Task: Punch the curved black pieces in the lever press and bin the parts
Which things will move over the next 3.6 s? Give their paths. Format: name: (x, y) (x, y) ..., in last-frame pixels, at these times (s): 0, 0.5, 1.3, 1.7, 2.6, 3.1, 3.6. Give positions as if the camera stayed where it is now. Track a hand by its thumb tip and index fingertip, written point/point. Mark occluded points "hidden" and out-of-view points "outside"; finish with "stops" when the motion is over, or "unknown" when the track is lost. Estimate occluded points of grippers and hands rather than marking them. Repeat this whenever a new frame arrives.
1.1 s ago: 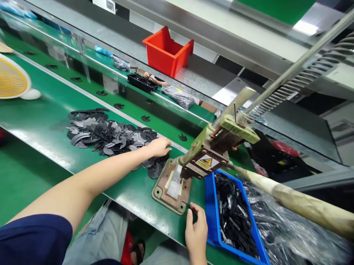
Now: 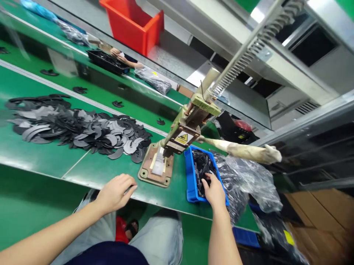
narrow black plastic clip: hidden (214, 177) (145, 187) (137, 183) (138, 175) (132, 166) (139, 171)
left hand: (134, 187)/(135, 188) (134, 187)/(134, 188) (136, 195)/(140, 181) (135, 181)/(135, 183) (134, 171)/(133, 175) (128, 161)/(127, 173) (137, 171)/(131, 176)
right hand: (205, 180)/(206, 175) (213, 178)/(217, 177) (147, 189)/(146, 186) (141, 182)/(138, 185) (143, 180)/(146, 174) unknown

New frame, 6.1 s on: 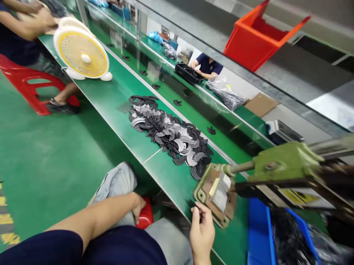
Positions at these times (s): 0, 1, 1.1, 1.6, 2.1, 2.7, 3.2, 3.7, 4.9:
right hand: (195, 209)/(196, 205) (198, 213)/(196, 206) stops

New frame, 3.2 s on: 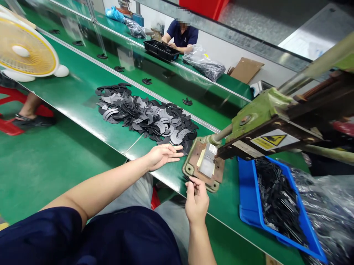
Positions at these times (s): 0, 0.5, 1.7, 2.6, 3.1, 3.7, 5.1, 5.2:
left hand: (175, 154)/(174, 153) (175, 154)/(174, 153) (176, 153)/(175, 153) (176, 164)/(180, 166) (177, 172)/(183, 173) (179, 177)/(186, 175) (179, 177)/(183, 178) (179, 176)/(184, 178)

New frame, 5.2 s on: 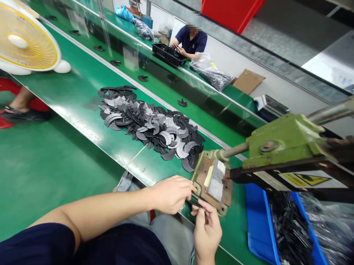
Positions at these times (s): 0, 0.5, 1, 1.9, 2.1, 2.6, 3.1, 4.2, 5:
narrow black plastic clip: (195, 202) (195, 207) (196, 211) (192, 199) (192, 204) (193, 205) stops
left hand: (185, 199)/(190, 202) (185, 198)/(190, 201) (184, 197)/(190, 201) (188, 203)/(195, 200) (192, 211)/(198, 202) (193, 211)/(196, 205) (192, 209)/(193, 204) (190, 209)/(193, 205) (190, 211)/(194, 207)

